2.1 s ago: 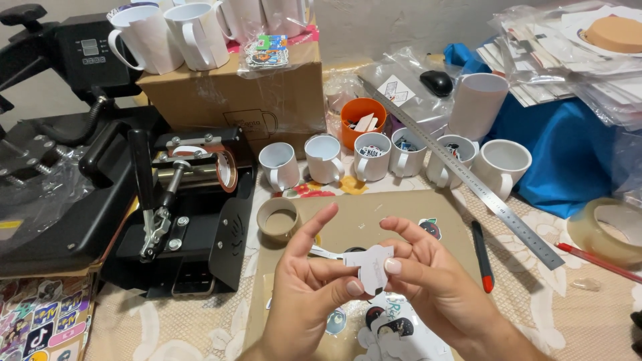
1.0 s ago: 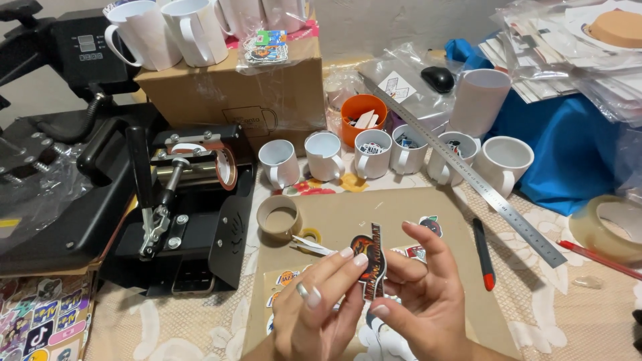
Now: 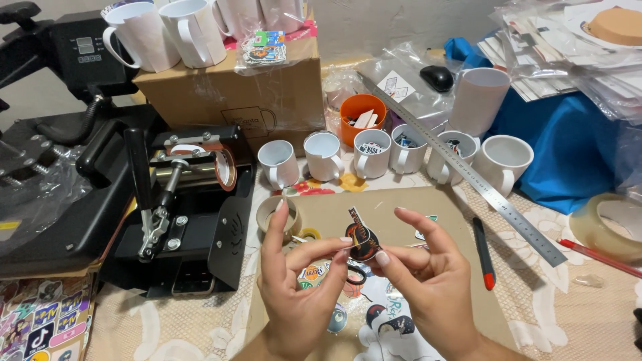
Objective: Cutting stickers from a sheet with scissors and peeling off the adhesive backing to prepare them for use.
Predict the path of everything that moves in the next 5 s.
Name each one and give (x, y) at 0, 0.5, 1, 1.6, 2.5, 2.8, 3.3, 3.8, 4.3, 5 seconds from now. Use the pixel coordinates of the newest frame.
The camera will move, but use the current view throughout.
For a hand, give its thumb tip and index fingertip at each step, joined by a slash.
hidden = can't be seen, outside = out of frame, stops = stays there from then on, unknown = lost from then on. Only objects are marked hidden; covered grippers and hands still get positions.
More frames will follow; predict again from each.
Mortal Kombat logo sticker: (362, 240) (367, 237) (373, 233) (379, 238) (377, 258) (385, 245) (390, 228) (383, 232) (374, 215) (375, 229)
white sticker backing paper: (351, 247) (343, 240) (342, 233) (351, 247) (344, 260) (345, 260) (345, 232) (349, 230) (348, 240) (361, 252)
left hand: (346, 255)/(280, 207) (337, 249)/(271, 198) (336, 248)/(273, 197) (349, 264)/(286, 211) (352, 256)/(300, 200) (351, 255)/(298, 200) (349, 232)/(328, 188) (349, 224)/(334, 187) (338, 238)/(332, 203) (351, 249)/(338, 208)
right hand: (382, 257)/(396, 214) (386, 250)/(400, 206) (392, 249)/(412, 200) (388, 256)/(426, 207) (380, 272)/(422, 245) (383, 254)/(423, 212) (396, 237)/(413, 195) (391, 253)/(436, 196) (376, 218)/(392, 183) (375, 262)/(377, 265)

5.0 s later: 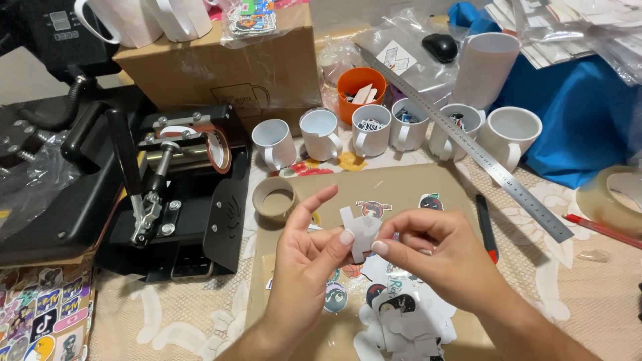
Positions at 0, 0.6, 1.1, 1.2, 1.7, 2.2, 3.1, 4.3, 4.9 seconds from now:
Mortal Kombat logo sticker: (373, 210) (373, 210) (373, 210) (373, 210) (373, 210) (373, 210) (376, 207) (357, 222) (355, 225)
white sticker backing paper: (361, 234) (363, 237) (364, 236) (363, 235) (363, 233) (386, 261) hidden hidden hidden
left hand: (350, 231)/(336, 188) (357, 240)/(337, 194) (356, 240)/(367, 236) (354, 238)/(369, 248) (350, 228)/(330, 187) (342, 221)/(316, 173) (311, 213)/(297, 171) (344, 232)/(299, 185) (348, 234)/(293, 187)
right hand: (377, 244)/(378, 247) (376, 235)/(380, 240) (375, 231)/(385, 228) (375, 230)/(391, 216) (380, 228)/(382, 236) (398, 251)/(406, 267) (383, 213)/(380, 199) (356, 245)/(360, 238) (364, 235)/(370, 236)

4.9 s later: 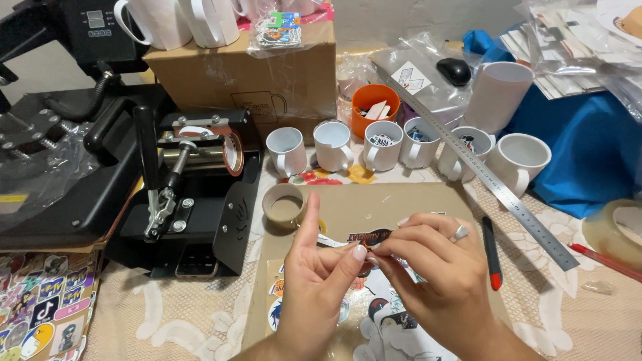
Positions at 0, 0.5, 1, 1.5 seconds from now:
Mortal Kombat logo sticker: (370, 241) (374, 248) (381, 260) (388, 293)
left hand: (360, 248)/(307, 198) (357, 246)/(305, 195) (367, 254)/(321, 198) (376, 279)/(366, 211)
right hand: (376, 251)/(382, 252) (420, 239)/(408, 234) (443, 235)/(423, 231) (435, 222)/(425, 234)

